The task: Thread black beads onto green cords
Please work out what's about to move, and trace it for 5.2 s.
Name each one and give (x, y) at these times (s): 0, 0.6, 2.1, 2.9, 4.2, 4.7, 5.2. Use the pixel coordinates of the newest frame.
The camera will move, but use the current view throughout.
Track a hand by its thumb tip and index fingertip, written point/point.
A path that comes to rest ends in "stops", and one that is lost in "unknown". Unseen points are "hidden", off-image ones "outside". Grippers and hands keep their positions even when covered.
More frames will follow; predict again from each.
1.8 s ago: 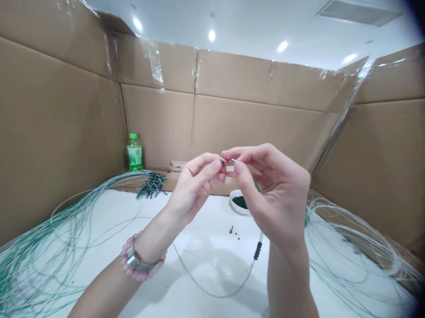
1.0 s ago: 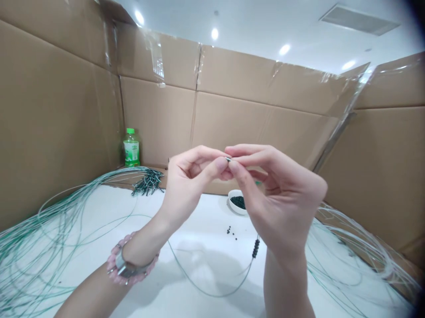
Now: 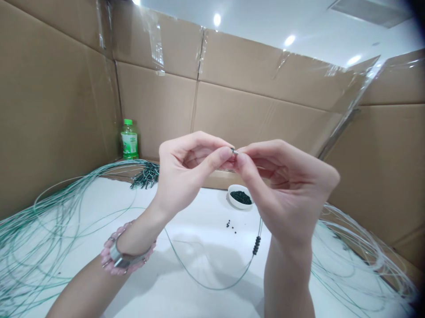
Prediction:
green cord strung with black beads: (252, 261) (253, 262) (259, 250) (267, 254) (258, 265) (256, 264) (254, 262)
left hand: (233, 149)/(231, 151) (236, 157)/(240, 158) (229, 156)/(233, 162) (224, 220)/(228, 226) (237, 150)/(231, 153) (234, 151)/(236, 149) (230, 151)/(232, 151)
right hand: (238, 161)/(235, 164) (242, 164)/(233, 165) (245, 156)/(244, 167) (251, 156)/(257, 169) (239, 159)/(238, 161) (236, 158)/(236, 161) (234, 154)/(237, 158)

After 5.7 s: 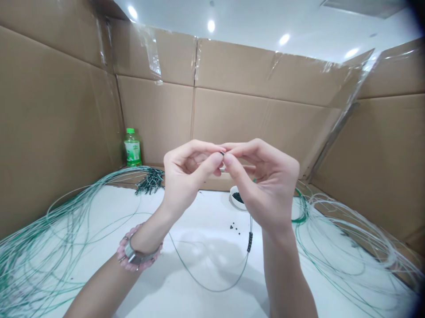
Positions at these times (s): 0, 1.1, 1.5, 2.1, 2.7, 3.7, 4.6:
green cord strung with black beads: (246, 257) (249, 253) (246, 248) (241, 249) (253, 247) (259, 251) (247, 254)
small black bead: (222, 155) (228, 159) (222, 153) (230, 178) hidden hidden hidden
left hand: (222, 155)/(224, 153) (229, 159)/(232, 159) (220, 153)/(224, 155) (222, 151)/(222, 159) (226, 161)/(230, 165) (232, 181)/(230, 185) (222, 154)/(220, 159)
right hand: (225, 159)/(226, 163) (235, 164)/(227, 167) (228, 159)/(220, 158) (229, 179)/(229, 181) (237, 161)/(233, 167) (247, 159)/(247, 168) (228, 163)/(227, 165)

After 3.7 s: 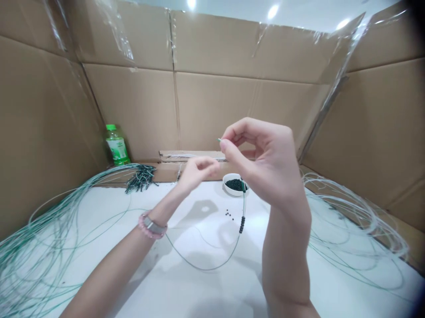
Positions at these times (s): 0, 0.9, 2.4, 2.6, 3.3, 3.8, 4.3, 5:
green cord strung with black beads: (238, 238) (223, 243) (228, 246) (227, 246) (229, 244) (224, 246) (227, 248) (224, 251)
small black bead: hidden (194, 141) (200, 148) (200, 148) (203, 151) (202, 145) (207, 149) (203, 147)
left hand: (220, 169)/(219, 173) (194, 139)/(196, 146) (200, 149)/(200, 151) (200, 150)/(198, 151) (205, 153)/(203, 153) (205, 146)/(203, 147) (208, 152)/(206, 150) (206, 152)/(204, 153)
right hand: (225, 143)/(225, 152) (203, 150)/(201, 151) (208, 154)/(204, 159) (209, 155)/(205, 159) (209, 154)/(203, 161) (210, 152)/(205, 157) (212, 154)/(208, 162) (213, 148)/(202, 155)

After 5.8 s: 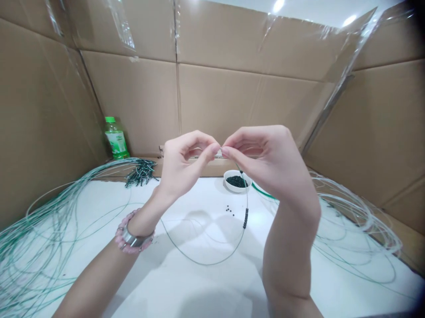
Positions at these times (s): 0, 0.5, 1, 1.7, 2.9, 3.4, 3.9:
green cord strung with black beads: (242, 233) (248, 231) (247, 230) (231, 242) (235, 238) (230, 251) (229, 250)
small black bead: (241, 171) (257, 179) (258, 177) hidden hidden hidden hidden
small black bead: hidden hidden hidden (202, 143) (211, 144) stops
left hand: (220, 145)/(217, 151) (223, 209)/(224, 211) (227, 181)/(226, 182) (207, 144)/(192, 148) (212, 145)/(211, 145) (214, 144)/(212, 144) (213, 147)/(212, 148)
right hand: (227, 149)/(223, 160) (237, 141)/(236, 149) (242, 133)/(239, 143) (213, 145)/(209, 151) (216, 145)/(213, 154) (222, 149)/(218, 155) (223, 151)/(218, 157)

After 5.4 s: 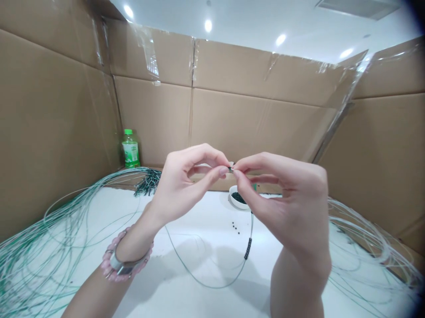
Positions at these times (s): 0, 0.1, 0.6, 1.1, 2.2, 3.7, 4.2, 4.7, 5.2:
green cord strung with black beads: (244, 264) (243, 264) (243, 257) (239, 250) (246, 249) (244, 252) (245, 255) (244, 248) (233, 269)
left hand: (229, 171)/(229, 170) (229, 171)/(229, 170) (227, 165)/(228, 166) (221, 156)/(219, 161) (230, 204)/(231, 202) (229, 157)/(228, 157) (231, 160)/(231, 162) (229, 159)/(230, 159) (222, 155)/(225, 155)
right hand: (239, 174)/(234, 180) (238, 175)/(233, 180) (236, 169)/(232, 179) (232, 179)/(234, 186) (237, 162)/(236, 171) (233, 166)/(231, 170) (237, 169)/(232, 173) (236, 162)/(232, 170) (233, 164)/(229, 167)

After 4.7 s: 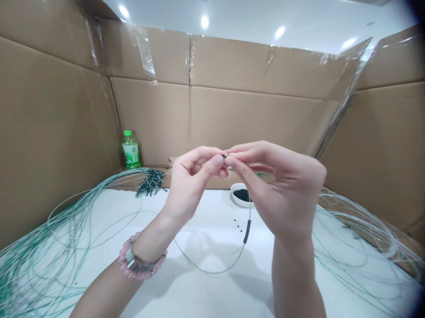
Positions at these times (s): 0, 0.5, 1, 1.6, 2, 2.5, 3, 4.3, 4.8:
green cord strung with black beads: (242, 248) (232, 271) (233, 263) (234, 261) (235, 261) (236, 261) (237, 259) (242, 252) (247, 251)
left hand: (226, 157)/(228, 157) (219, 153)/(222, 153) (221, 157)/(224, 155) (224, 157)/(226, 157) (226, 159)/(229, 159) (227, 159)/(228, 160) (229, 160)/(230, 160) (225, 158)/(224, 161) (235, 214)/(235, 210)
right hand: (233, 160)/(229, 168) (230, 161)/(225, 165) (236, 161)/(230, 164) (235, 163)/(229, 168) (234, 163)/(229, 168) (235, 164)/(228, 170) (237, 162)/(229, 169) (230, 167)/(226, 172) (242, 151)/(244, 160)

